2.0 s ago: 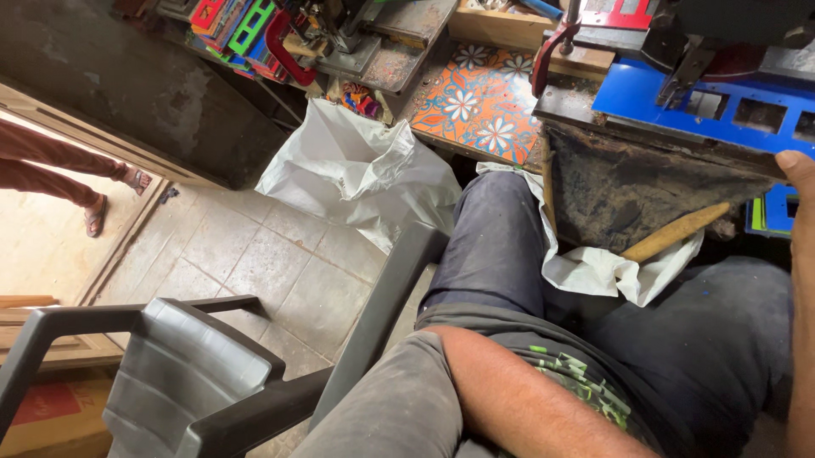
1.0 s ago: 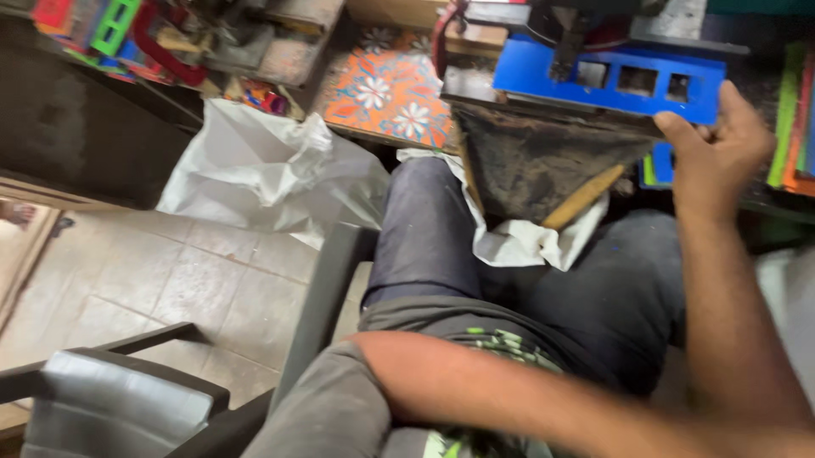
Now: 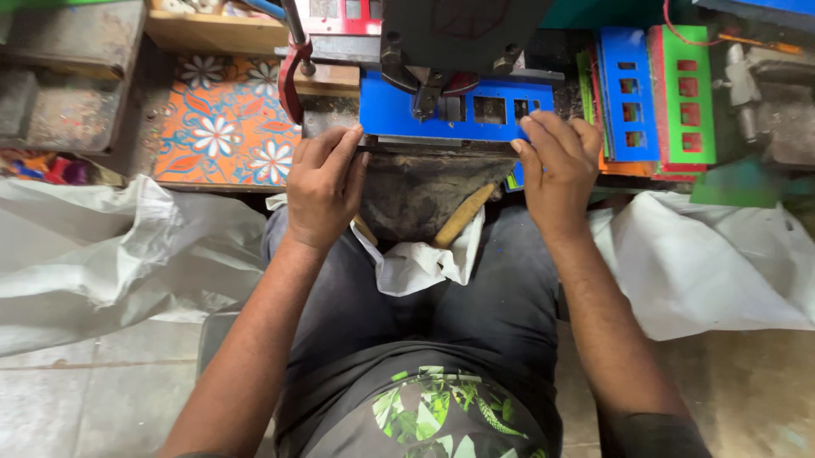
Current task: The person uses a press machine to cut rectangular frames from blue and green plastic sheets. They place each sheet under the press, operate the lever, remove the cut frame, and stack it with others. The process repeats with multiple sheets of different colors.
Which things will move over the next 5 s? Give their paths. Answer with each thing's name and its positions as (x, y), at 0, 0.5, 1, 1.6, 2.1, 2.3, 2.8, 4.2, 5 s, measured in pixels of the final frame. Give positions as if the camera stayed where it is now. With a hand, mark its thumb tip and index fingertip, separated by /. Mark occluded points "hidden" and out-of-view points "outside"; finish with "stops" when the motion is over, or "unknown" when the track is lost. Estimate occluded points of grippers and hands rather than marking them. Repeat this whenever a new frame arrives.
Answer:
blue plastic plate with cutouts: (456, 109) (437, 117) (440, 118) (440, 119) (442, 121) (505, 140) (624, 105) (628, 96) (628, 96)
blue plastic plate with cutouts: (518, 174) (518, 174) (518, 174) (518, 174) (518, 174) (518, 174) (518, 174) (542, 140) (641, 104)
right hand: (515, 142)/(525, 121) (519, 149)/(522, 121) (521, 146)/(524, 122) (522, 147)/(523, 123) (521, 153)/(522, 129) (570, 188)/(574, 166) (628, 184)/(639, 171) (520, 177)/(535, 167) (622, 149)/(622, 162)

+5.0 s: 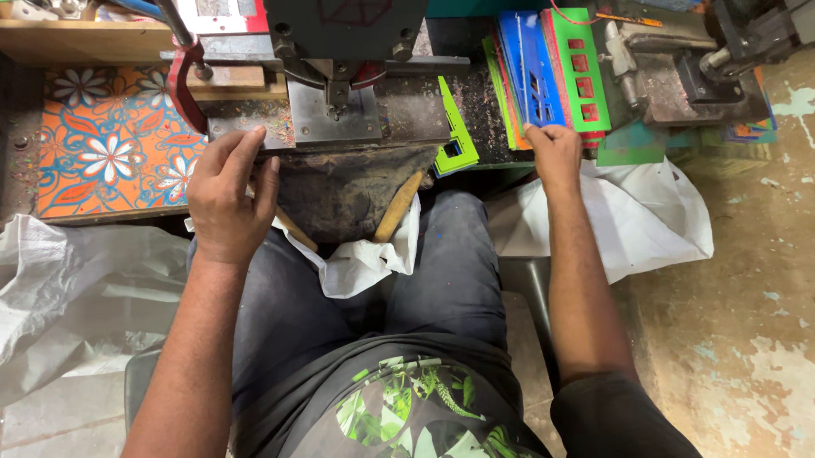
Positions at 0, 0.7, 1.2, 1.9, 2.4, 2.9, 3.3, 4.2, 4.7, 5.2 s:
blue plastic plate with cutouts: (536, 76) (447, 137) (430, 117) (427, 110) (369, 115) (325, 113) (345, 117) stops
left hand: (273, 158)/(261, 128) (298, 172)/(287, 136) (313, 179)/(302, 143) (332, 185)/(321, 138) (336, 182)/(324, 125) (291, 166)/(274, 130) (288, 169)/(276, 129) stops
right hand: (531, 123)/(533, 135) (522, 203)/(519, 179) (516, 152)/(514, 123) (512, 134)/(528, 105) (490, 132)/(505, 103) (450, 125)/(465, 92) stops

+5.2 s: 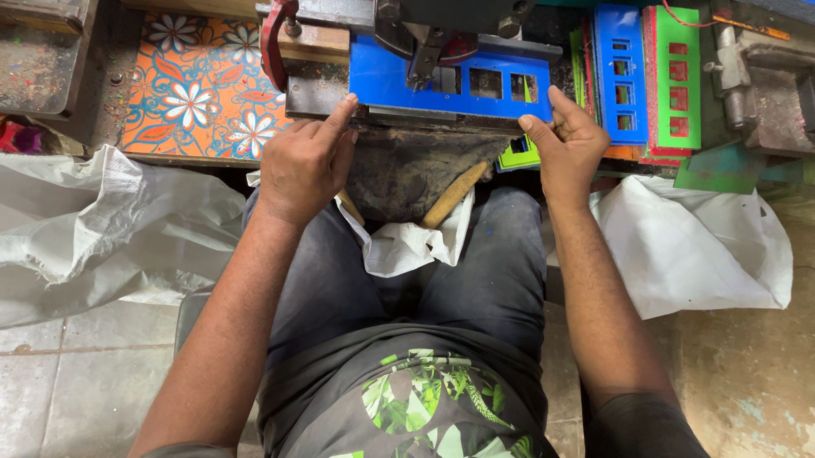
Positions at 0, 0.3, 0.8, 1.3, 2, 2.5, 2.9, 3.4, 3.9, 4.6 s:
blue plastic plate with cutouts: (450, 80) (449, 80) (451, 81) (449, 80) (438, 74) (439, 73) (440, 72) (542, 121) (634, 70) (629, 67)
left hand: (352, 135)/(353, 95) (351, 134)/(352, 94) (351, 135)/(353, 95) (352, 134)/(353, 96) (352, 134)/(351, 90) (353, 134)/(351, 90) (353, 134)/(351, 92) (340, 128)/(334, 91) stops
right hand: (526, 119)/(548, 87) (526, 119)/(549, 88) (525, 119)/(549, 88) (523, 120)/(548, 89) (509, 120)/(510, 91) (509, 118)/(506, 95) (509, 119)/(502, 96) (586, 183)/(588, 154) (621, 130)/(635, 123) (552, 123)/(570, 114)

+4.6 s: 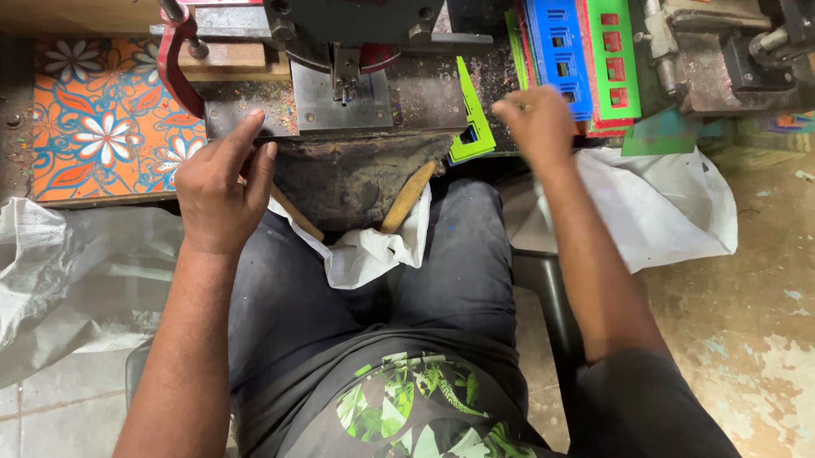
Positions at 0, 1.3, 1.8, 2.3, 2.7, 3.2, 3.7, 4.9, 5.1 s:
lime green plastic plate with cutouts: (472, 117) (457, 139) (461, 97) (458, 92) (459, 91) (459, 90) (446, 91) (371, 94) (371, 94)
left hand: (270, 145)/(258, 112) (270, 145)/(257, 113) (270, 145)/(256, 113) (269, 146)/(255, 113) (270, 145)/(256, 112) (274, 147)/(260, 113) (319, 166)/(308, 121) (297, 158)/(289, 116) (296, 157)/(288, 115)
right hand: (495, 108)/(511, 97) (525, 200)/(523, 169) (543, 131)/(544, 101) (541, 108)/(543, 107) (544, 113)/(550, 88) (534, 115)/(547, 84) (522, 115)/(543, 78) (457, 113)/(474, 75) (456, 111)/(477, 72)

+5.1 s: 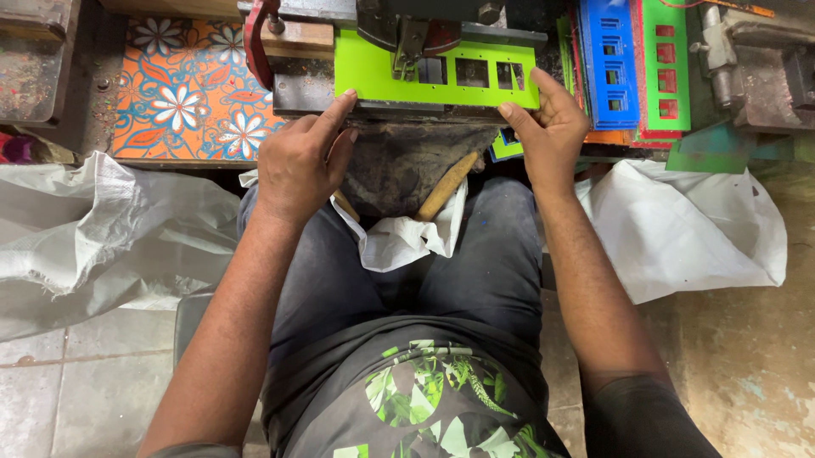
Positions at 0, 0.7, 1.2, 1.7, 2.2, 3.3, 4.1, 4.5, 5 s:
lime green plastic plate with cutouts: (437, 71) (437, 71) (436, 71) (435, 70) (433, 71) (432, 66) (433, 67) (429, 68) (579, 129)
left hand: (352, 134)/(351, 92) (352, 132)/(350, 91) (351, 132)/(350, 90) (351, 133)/(349, 91) (352, 132)/(350, 91) (354, 132)/(352, 87) (343, 124)/(329, 76) (349, 126)/(338, 80) (324, 118)/(313, 88)
right hand: (506, 106)/(531, 69) (507, 105)/(529, 71) (506, 105)/(529, 72) (506, 106)/(528, 71) (507, 108)/(534, 69) (510, 108)/(513, 82) (511, 106)/(511, 80) (507, 107)/(507, 81) (633, 188)/(639, 164)

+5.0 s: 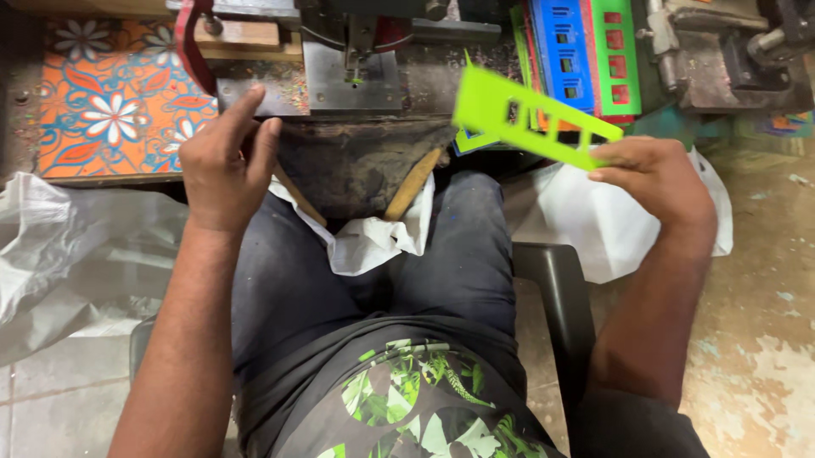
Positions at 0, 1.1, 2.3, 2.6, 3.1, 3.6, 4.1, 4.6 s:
lime green plastic plate with cutouts: (535, 120) (564, 42) stops
lime green plastic plate with cutouts: (472, 135) (472, 135) (514, 76) (463, 108) (461, 77) (454, 78) (452, 79) (445, 80)
right hand: (590, 174)/(595, 150) (514, 92)/(533, 85) (551, 157)/(555, 132) (533, 150)/(532, 120) (534, 106)/(543, 81) (525, 103)/(538, 75) stops

